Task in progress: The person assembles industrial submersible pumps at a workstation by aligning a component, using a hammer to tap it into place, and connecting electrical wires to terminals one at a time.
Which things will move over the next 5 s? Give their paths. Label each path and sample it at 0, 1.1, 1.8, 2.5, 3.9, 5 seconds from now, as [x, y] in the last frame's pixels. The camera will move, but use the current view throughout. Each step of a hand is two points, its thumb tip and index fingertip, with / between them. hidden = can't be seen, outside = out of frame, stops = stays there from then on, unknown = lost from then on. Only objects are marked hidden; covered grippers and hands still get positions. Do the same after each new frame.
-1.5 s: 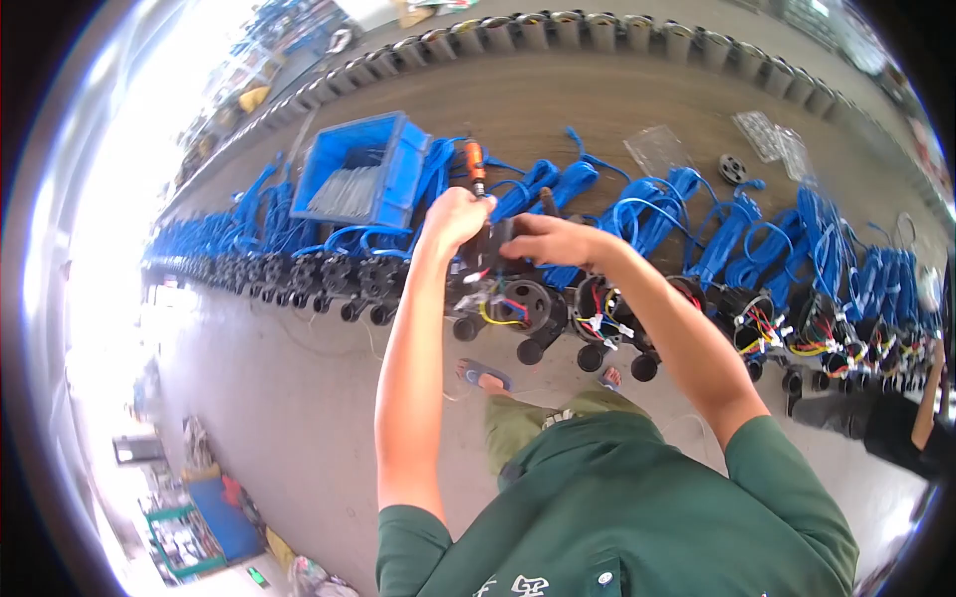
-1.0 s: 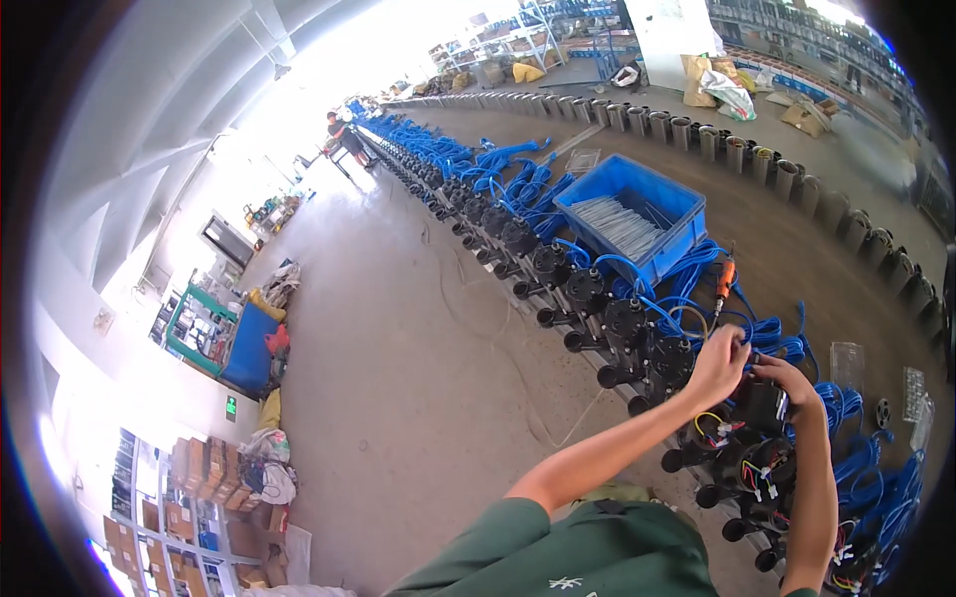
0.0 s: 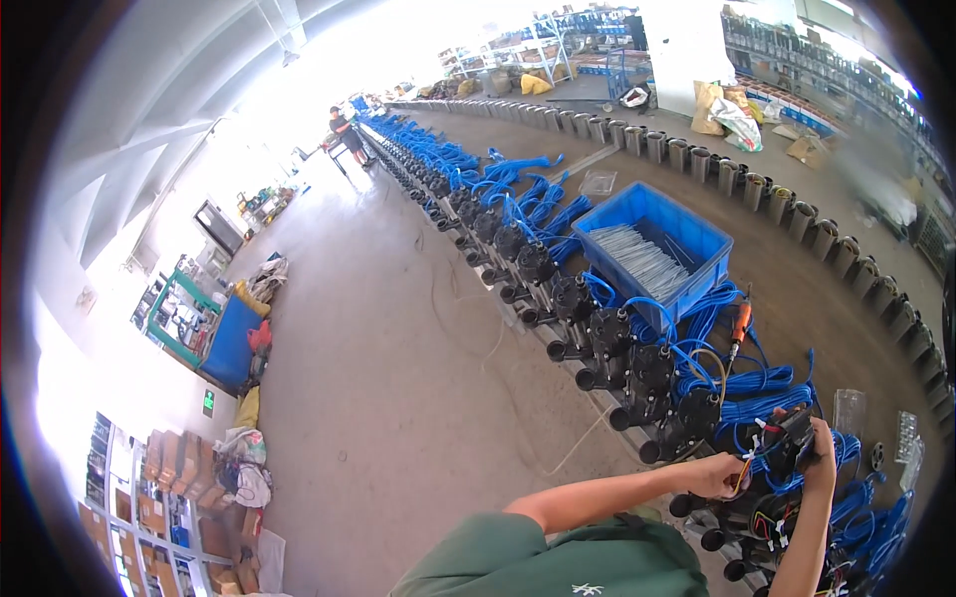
steel hammer with dark handle: [779, 409] [779, 409] [779, 409] hidden [774, 418] [783, 523]
black pump cap with blue cable: [792, 445] [743, 472] [741, 475] [727, 479] [726, 473] [719, 475]
left hand: [731, 497]/[740, 487] [729, 503]/[738, 451] [719, 496]/[728, 438] [720, 510]/[722, 459] [727, 480]/[734, 450] [713, 504]/[731, 446]
right hand: [804, 417]/[796, 411] [771, 434]/[774, 433] [775, 450]/[778, 448] [758, 458]/[761, 453] [784, 407]/[764, 435] [762, 530]/[761, 537]

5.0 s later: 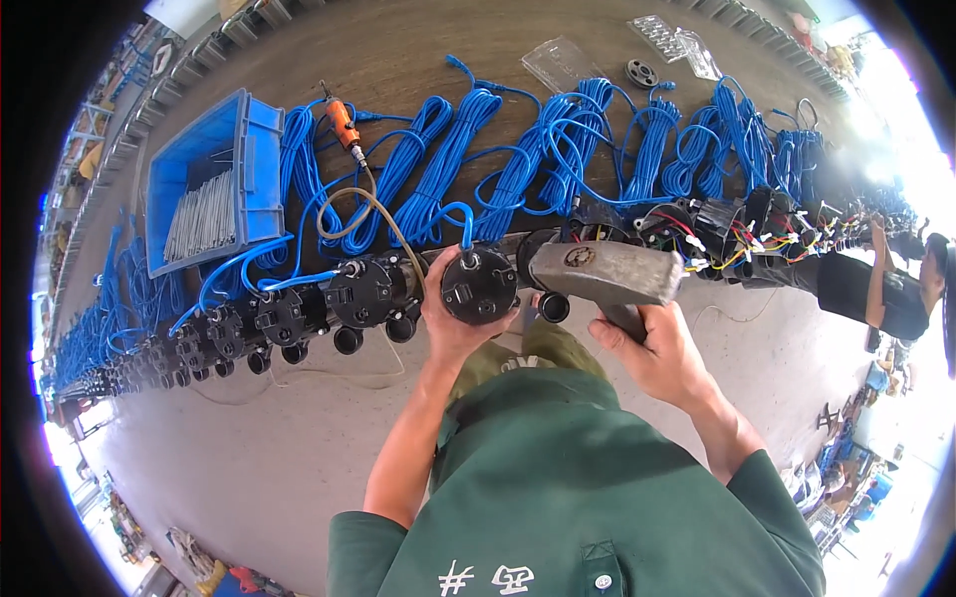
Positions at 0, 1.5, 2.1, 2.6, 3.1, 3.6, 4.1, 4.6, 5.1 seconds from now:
steel hammer with dark handle: [609, 284] [440, 336] [465, 337] [567, 312] [608, 327] [572, 324] [558, 380] [547, 346] [575, 367]
black pump cap with blue cable: [478, 285] [467, 288] [454, 306] [477, 293] [475, 289] [475, 283] [498, 260] [485, 261] [490, 253]
left hand: [510, 308]/[451, 252] [515, 309]/[467, 248] [518, 309]/[465, 250] [508, 304]/[457, 243] [508, 329]/[480, 312] [509, 315]/[503, 304] [515, 300]/[503, 304] [509, 294]/[503, 311] [506, 292]/[497, 298]
right hand: [591, 324]/[600, 317] [512, 346]/[527, 328] [535, 332]/[557, 325] [552, 322]/[576, 318] [596, 366]/[600, 381] [569, 356]/[579, 360] [575, 338]/[584, 325] [570, 306]/[578, 295] [578, 334]/[584, 319]

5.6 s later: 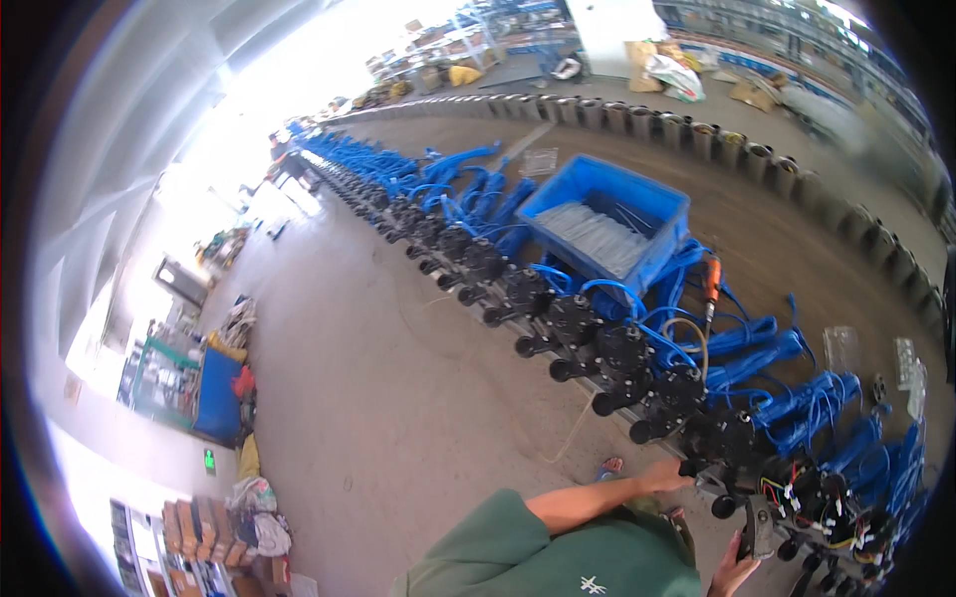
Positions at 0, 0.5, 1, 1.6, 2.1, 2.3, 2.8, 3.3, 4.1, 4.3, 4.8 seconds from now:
steel hammer with dark handle: [754, 533] [803, 578] [884, 454] [850, 399] stops
black pump cap with blue cable: [787, 485] [787, 485] [781, 455] [783, 438] [785, 417] [771, 407] [780, 414] [809, 440] [825, 435] [819, 441] [796, 468]
black pump cap with blue cable: [825, 504] [825, 504] [825, 504] [825, 504] [825, 504] [825, 504] [839, 478] hidden hidden hidden hidden
black pump cap with blue cable: [853, 511] [853, 511] [853, 511] [853, 511] [861, 495] [859, 493] [855, 488] stops
left hand: [694, 480]/[678, 474] [707, 507]/[706, 505] [770, 439]/[773, 420] [774, 421]/[779, 412] [768, 404]/[777, 403] [756, 397]/[767, 397] [768, 406]/[777, 402] [801, 428]/[813, 415] [789, 456]/[792, 450] [798, 471]/[801, 463] [776, 479]/[778, 441]
right hand: [741, 532]/[750, 526] [795, 560]/[796, 563] [883, 475]/[891, 473] [788, 451]/[794, 457] [867, 424]/[874, 417] [835, 420]/[850, 408] [835, 446]/[826, 447] [829, 407]/[809, 434] [841, 406]/[823, 403] [835, 408]/[815, 411] [817, 427]/[801, 442]

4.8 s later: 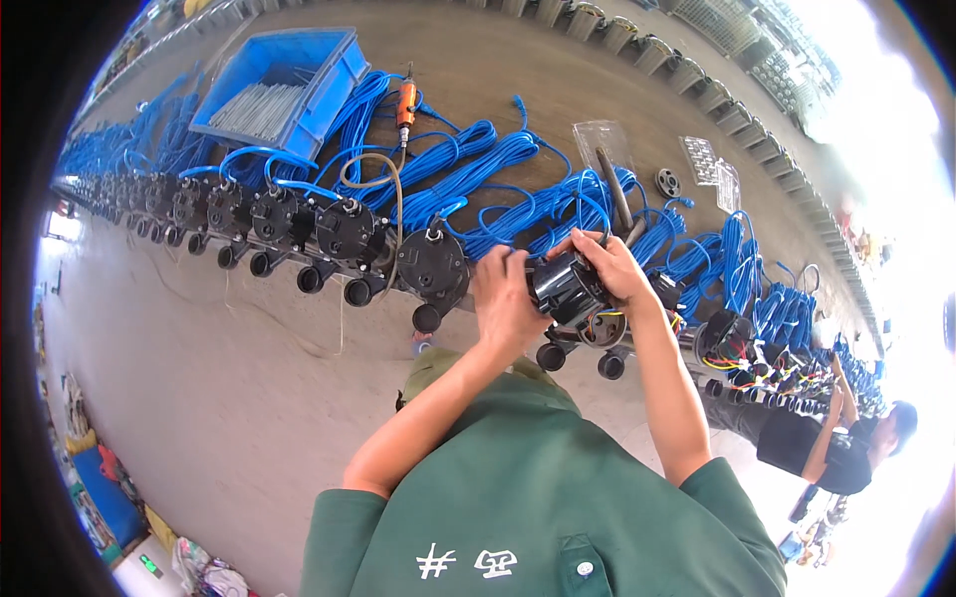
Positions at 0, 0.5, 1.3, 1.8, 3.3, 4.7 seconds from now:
steel hammer with dark handle: [618, 200] [618, 200] [618, 200] [618, 200] [736, 319] [625, 342]
black pump cap with blue cable: [566, 287] [563, 284] [532, 298] [521, 286] [526, 301] [524, 299]
left hand: [542, 305]/[524, 259] [539, 311]/[522, 263] [535, 335]/[524, 275] [527, 314]/[514, 259] [536, 305]/[532, 268] [532, 307]/[533, 267]
right hand: [572, 233]/[557, 255] [574, 232]/[558, 251] [534, 264]/[534, 266] [523, 257]/[530, 277] [700, 334]/[700, 325] [603, 362]/[624, 333]

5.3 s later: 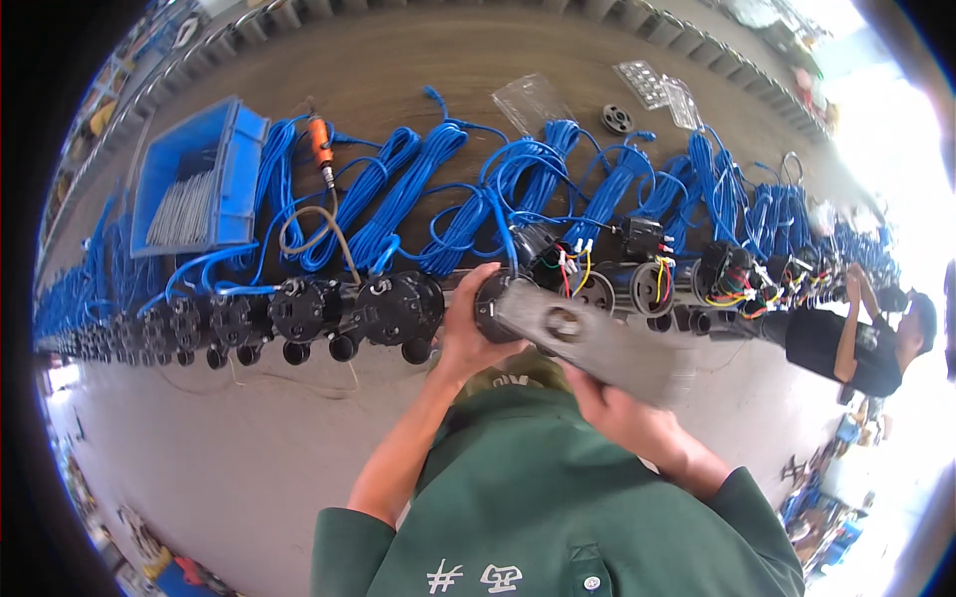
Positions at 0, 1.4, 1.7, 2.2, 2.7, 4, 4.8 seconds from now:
steel hammer with dark handle: [590, 343] [495, 321] [606, 321] [570, 326] [574, 333] [592, 318] [618, 323]
black pump cap with blue cable: [505, 306] [499, 293] [486, 307] [472, 321] [482, 303] stops
left hand: [528, 338]/[493, 268] [523, 325]/[474, 269] [498, 354]/[467, 328] [502, 339]/[493, 322] [501, 344]/[490, 322] [507, 347]/[495, 341] [500, 357]/[487, 350]
right hand: [561, 362]/[567, 334] [512, 360]/[536, 352] [596, 353]/[596, 367] [580, 347]/[576, 366] [579, 354]/[579, 372] [586, 344]/[586, 359] [606, 352]/[608, 361]

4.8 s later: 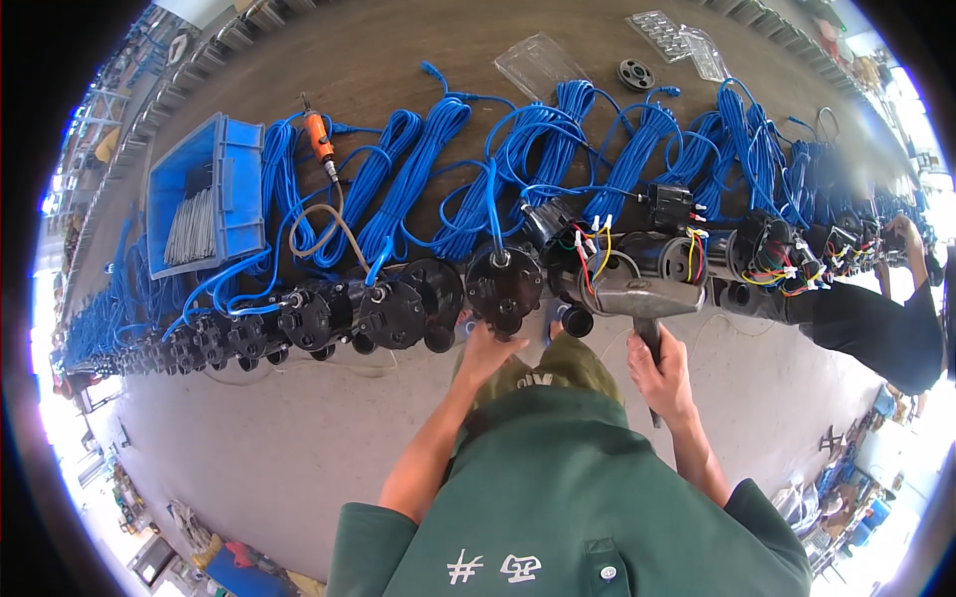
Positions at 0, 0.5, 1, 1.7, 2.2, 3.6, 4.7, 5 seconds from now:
steel hammer with dark handle: [645, 307] [548, 358] [576, 371] [579, 411] [600, 370] hidden hidden hidden
black pump cap with blue cable: [547, 224] [547, 224] [547, 224] [547, 224] [547, 224] [580, 216] [638, 249] [628, 261]
left hand: [527, 338]/[514, 330] [529, 322]/[514, 303] [528, 328]/[515, 329] [527, 327]/[506, 312] [525, 332]/[511, 327] [581, 231]/[583, 189] [606, 276]/[594, 256] [619, 295]/[589, 251]
right hand: [632, 341]/[635, 349] [577, 363]/[584, 354] [587, 374]/[591, 361] [576, 383]/[589, 371] [593, 383]/[604, 373] [673, 195]/[645, 200] [648, 183]/[637, 198] [641, 191]/[632, 204]

